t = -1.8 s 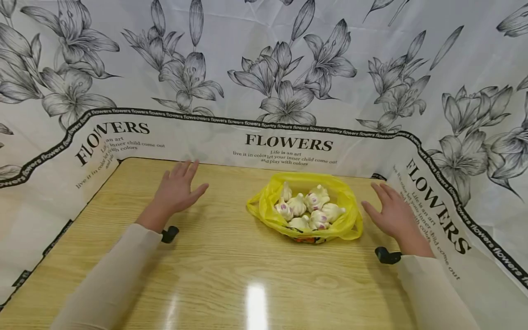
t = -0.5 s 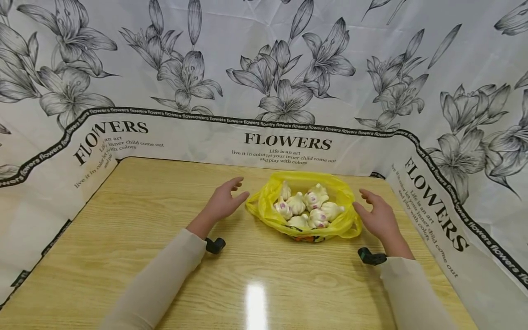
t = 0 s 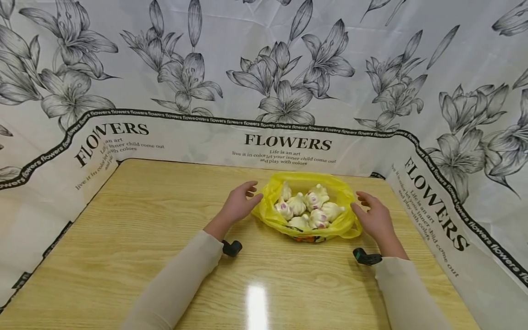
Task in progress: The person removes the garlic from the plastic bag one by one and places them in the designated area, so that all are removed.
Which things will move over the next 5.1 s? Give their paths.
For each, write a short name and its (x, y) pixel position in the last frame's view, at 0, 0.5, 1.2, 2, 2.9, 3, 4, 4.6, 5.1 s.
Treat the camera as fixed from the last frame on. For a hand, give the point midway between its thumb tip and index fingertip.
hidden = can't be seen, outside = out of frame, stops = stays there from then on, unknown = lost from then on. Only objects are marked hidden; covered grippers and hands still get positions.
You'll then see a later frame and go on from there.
yellow plastic bag: (307, 207) (308, 207) (309, 207) (302, 207) (276, 206) (273, 206) (257, 208) stops
garlic bulb: (318, 219) (318, 219) (318, 219) (311, 219) (287, 219) (284, 219) (268, 220) stops
garlic bulb: (331, 212) (331, 212) (331, 212) (325, 212) (301, 212) (297, 212) (282, 212) stops
garlic bulb: (299, 224) (299, 224) (299, 224) (292, 222) (267, 223) (263, 223) (248, 224) stops
left hand: (269, 188) (275, 188) (278, 187) (266, 187) (242, 187) (238, 187) (222, 189) (223, 187) (230, 191)
right hand: (362, 197) (360, 197) (358, 198) (352, 199) (329, 199) (324, 200) (308, 200) stops

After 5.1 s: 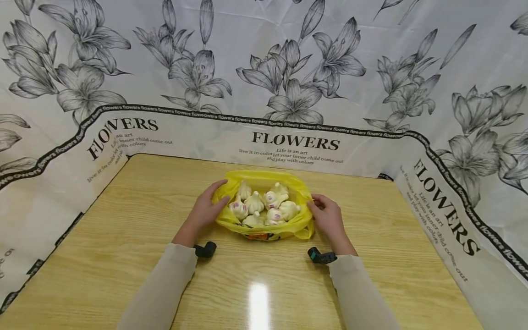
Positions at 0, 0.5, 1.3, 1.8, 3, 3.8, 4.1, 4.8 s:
right hand: (316, 198) (317, 196) (311, 187) (298, 194) (277, 214) (276, 218) (274, 219) (273, 214)

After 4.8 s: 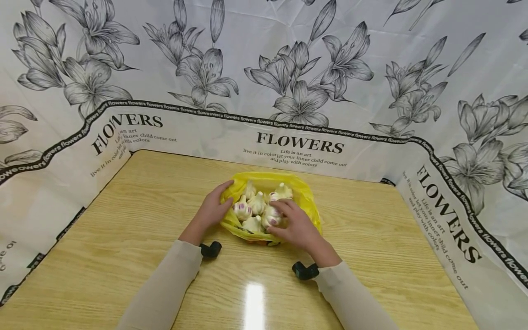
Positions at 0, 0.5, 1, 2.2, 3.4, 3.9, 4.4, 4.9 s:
garlic bulb: (271, 216) (276, 206) (288, 202) (334, 194) (346, 208) (347, 212) stops
right hand: (277, 215) (282, 206) (291, 201) (337, 191) (348, 205) (349, 209) stops

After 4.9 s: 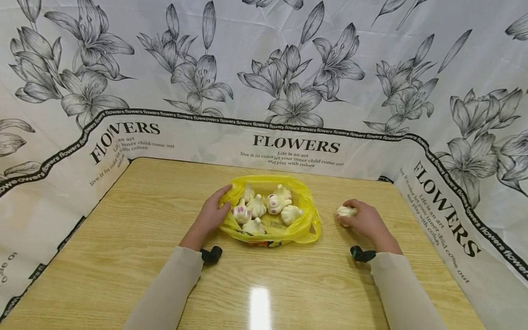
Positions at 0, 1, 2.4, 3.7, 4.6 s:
right hand: (348, 210) (347, 205) (324, 197) (301, 202) (296, 207)

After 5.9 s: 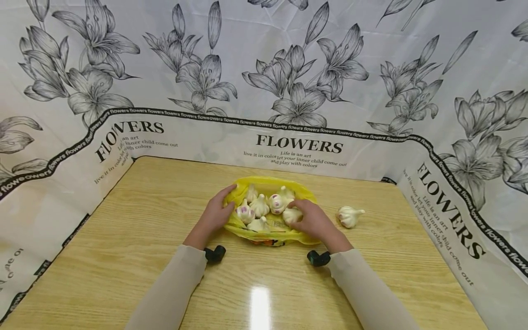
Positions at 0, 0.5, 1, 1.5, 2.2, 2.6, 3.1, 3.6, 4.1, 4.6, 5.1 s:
garlic bulb: (292, 216) (292, 214) (298, 212) (314, 208) (330, 211) (336, 217) (344, 222) (345, 228) stops
right hand: (297, 215) (296, 212) (302, 211) (317, 207) (333, 209) (340, 214) (347, 220) (349, 225) stops

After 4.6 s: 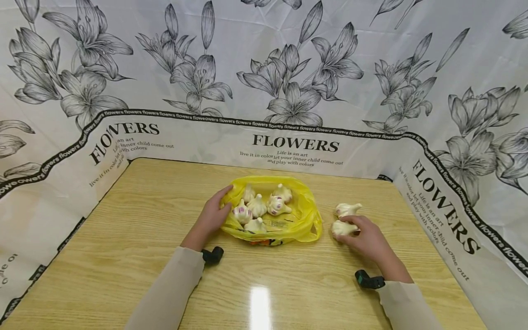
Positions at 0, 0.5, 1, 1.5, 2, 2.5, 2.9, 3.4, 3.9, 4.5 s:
right hand: (347, 226) (346, 226) (347, 223) (341, 217) (324, 215) (306, 211) (294, 210) (282, 212) (274, 215) (266, 221)

